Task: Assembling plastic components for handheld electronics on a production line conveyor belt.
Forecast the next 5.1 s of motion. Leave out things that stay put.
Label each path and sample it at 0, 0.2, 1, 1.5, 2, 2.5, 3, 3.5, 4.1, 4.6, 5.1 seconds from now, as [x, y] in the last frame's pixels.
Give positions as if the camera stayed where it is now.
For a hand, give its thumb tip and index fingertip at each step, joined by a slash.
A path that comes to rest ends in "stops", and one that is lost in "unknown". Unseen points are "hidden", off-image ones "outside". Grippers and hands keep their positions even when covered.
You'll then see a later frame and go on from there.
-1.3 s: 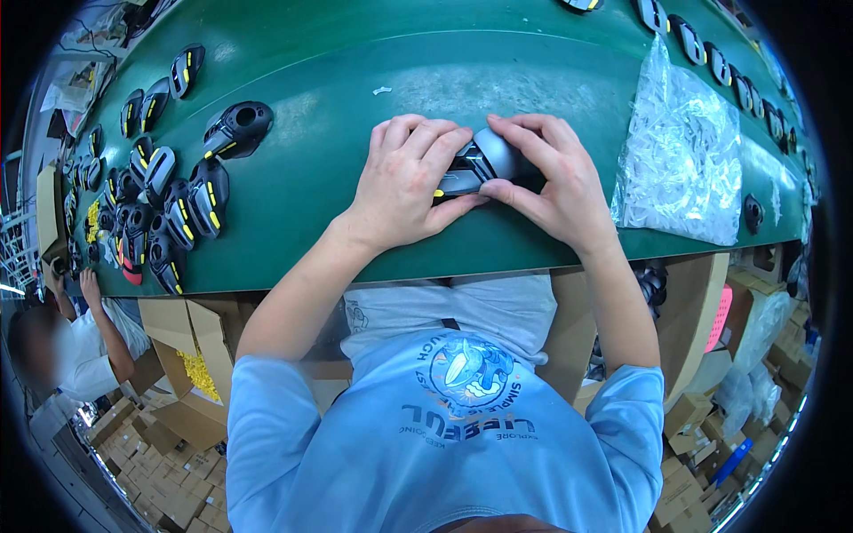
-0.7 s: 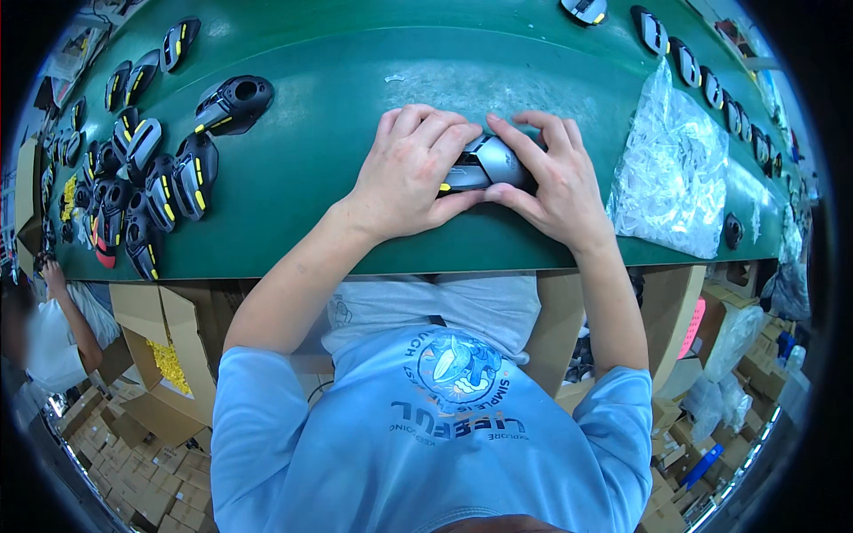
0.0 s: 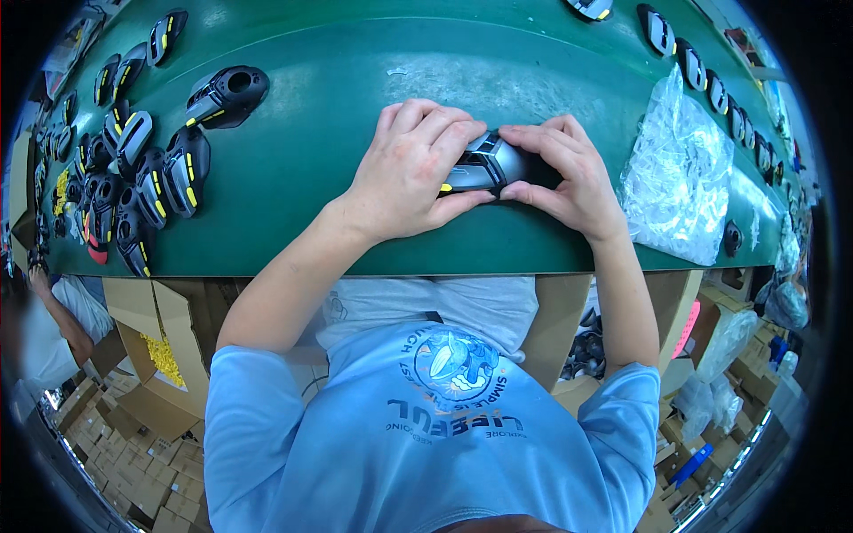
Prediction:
black mouse shell with yellow side buttons: [472, 165] [474, 163] [476, 176] [485, 167] [496, 170] [481, 173] [475, 170] [478, 172] [491, 185] [506, 174] [651, 14]
gray curved mouse cover: [507, 163] [509, 161] [496, 167] [491, 157] [484, 163] [497, 174] [504, 170] [504, 172] [505, 177] [492, 170] outside
left hand: [480, 194]/[480, 129] [473, 192]/[477, 127] [491, 193]/[475, 143] [517, 18]/[501, 125] [454, 187]/[480, 128] [460, 197]/[478, 122] [478, 201]/[492, 124] [480, 203]/[500, 130] [569, 63]/[514, 162] [478, 194]/[500, 136] outside
right hand: [504, 192]/[505, 134] [504, 194]/[505, 130] [492, 200]/[497, 137] [486, 193]/[496, 131] [486, 194]/[496, 140] [489, 193]/[488, 140] [504, 200]/[505, 147] [500, 203]/[507, 152] [491, 195]/[500, 143] [494, 195]/[499, 145] [667, 134]/[671, 129]

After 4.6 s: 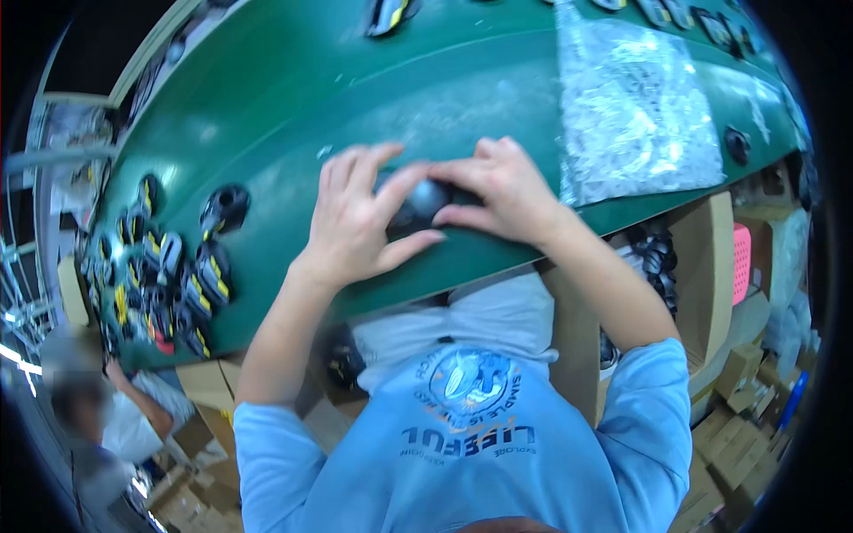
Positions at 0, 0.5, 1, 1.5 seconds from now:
black mouse shell with yellow side buttons: [411, 203] outside stops
gray curved mouse cover: [429, 197] outside stops
black mouse shell with open back: [389, 13] [373, 10] [420, 183] [450, 193]
small clear plastic insert: hidden hidden [498, 146] [418, 230]
left hand: [425, 224]/[412, 168] [379, 34]/[329, 10] [394, 218]/[391, 157] [411, 234]/[413, 220]
right hand: [446, 216]/[430, 172] [603, 69]/[606, 61] [522, 169]/[524, 153] [442, 229]/[443, 217]

